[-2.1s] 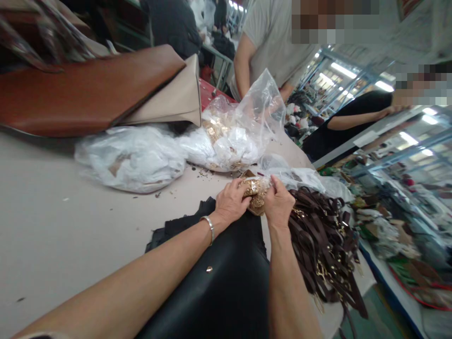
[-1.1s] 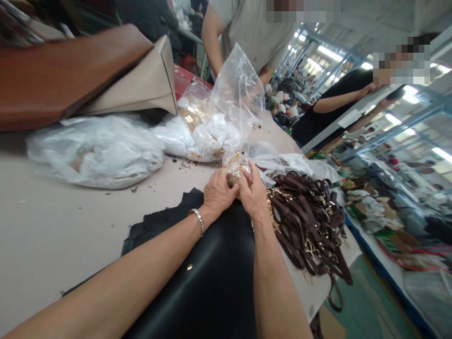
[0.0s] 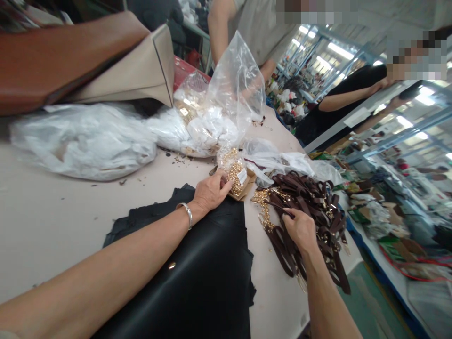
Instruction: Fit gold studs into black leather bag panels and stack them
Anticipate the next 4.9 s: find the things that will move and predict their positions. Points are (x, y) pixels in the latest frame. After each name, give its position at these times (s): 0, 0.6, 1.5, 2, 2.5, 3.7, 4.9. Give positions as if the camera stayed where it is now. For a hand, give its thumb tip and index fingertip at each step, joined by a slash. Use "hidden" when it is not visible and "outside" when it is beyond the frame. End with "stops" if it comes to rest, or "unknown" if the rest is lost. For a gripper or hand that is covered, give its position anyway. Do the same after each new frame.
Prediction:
right hand: (287, 215)/(284, 210) (336, 206)/(335, 201) (279, 244)/(284, 222) (284, 245)/(283, 228) (330, 223)/(334, 206) (273, 222)/(278, 208) (253, 189)/(266, 186)

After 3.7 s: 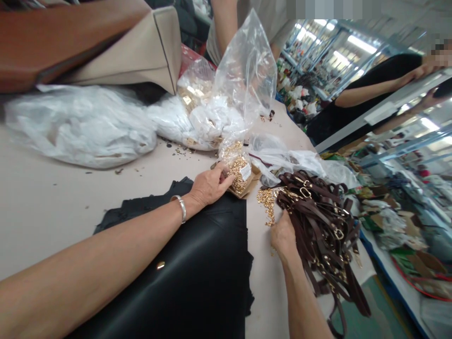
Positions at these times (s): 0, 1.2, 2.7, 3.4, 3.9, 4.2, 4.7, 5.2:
bunch of brown leather straps: (318, 231) (318, 231) (318, 231) (318, 231) (320, 221) (319, 220) (319, 223) (314, 224)
pile of loose gold studs: (267, 202) (267, 193) (271, 225) stops
right hand: (277, 225)/(284, 209) (257, 188)/(272, 186) unknown

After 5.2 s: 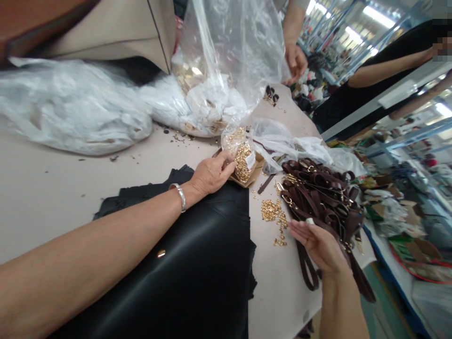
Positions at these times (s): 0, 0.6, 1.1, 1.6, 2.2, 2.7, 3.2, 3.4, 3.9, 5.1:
pile of loose gold studs: (273, 214) (267, 210) (267, 212) (267, 212) (267, 212) (267, 212) (267, 212) (267, 212) (255, 199) (268, 210)
brown strap with gold clasp: hidden hidden hidden (283, 212) (280, 222) (282, 224) hidden hidden hidden hidden
left hand: (233, 165)/(232, 164) (233, 165)/(232, 164) (233, 165)/(232, 164) (233, 165)/(232, 165) (234, 165)/(232, 164) (233, 164)/(232, 163) (233, 165)/(232, 164) (233, 165)/(232, 163) (233, 164)/(231, 162) (248, 173)/(249, 177)
right hand: (308, 220)/(301, 225) (271, 193)/(271, 184) (272, 190)/(263, 180) (282, 193)/(276, 189) (268, 183)/(262, 172) (284, 203)/(290, 194) unknown

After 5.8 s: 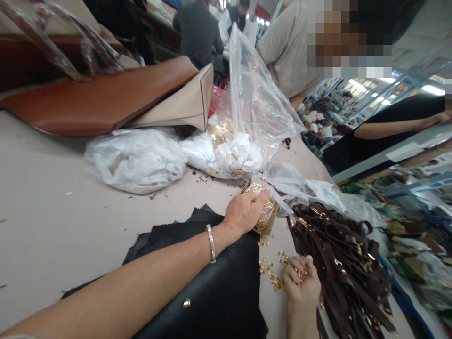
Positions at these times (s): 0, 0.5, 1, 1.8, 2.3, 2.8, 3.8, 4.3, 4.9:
small clear bag of gold studs: (261, 199) (260, 198) (256, 195) (255, 196) (256, 205) (255, 211) stops
left hand: (268, 192)/(259, 213) (270, 209)/(270, 203) (274, 216)/(269, 208) (272, 218)/(269, 208) (245, 223)/(250, 207) unknown
right hand: (307, 259)/(307, 269) (315, 187)/(317, 200) (291, 165)/(289, 176) (291, 167)/(284, 179) (297, 176)/(286, 179) (318, 186)/(303, 186) (255, 235)/(262, 226) (265, 238)/(265, 242) (263, 232)/(261, 235)

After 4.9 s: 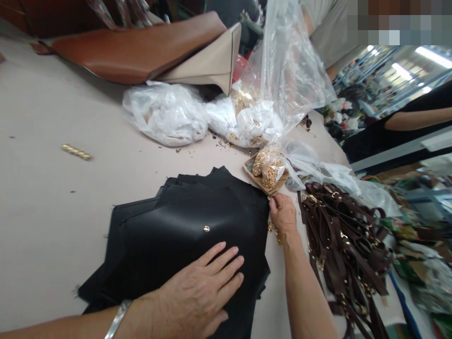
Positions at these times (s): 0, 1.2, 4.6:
pile of loose gold studs: (274, 231) (284, 231) (268, 314)
left hand: (234, 316)/(246, 278) (235, 314)/(245, 278) (262, 321)/(275, 318)
right hand: (272, 198)/(270, 201) (285, 234)/(300, 221) outside

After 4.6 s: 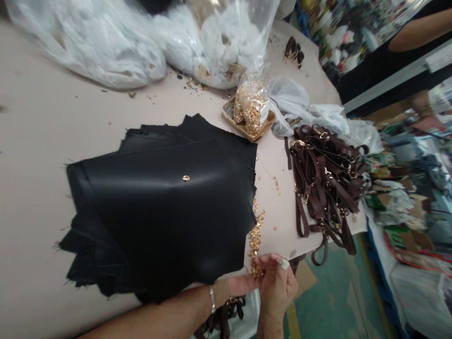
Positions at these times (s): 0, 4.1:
left hand: (253, 246)/(263, 243) (251, 255)/(263, 257)
right hand: (282, 261)/(272, 257) (257, 246)/(254, 213)

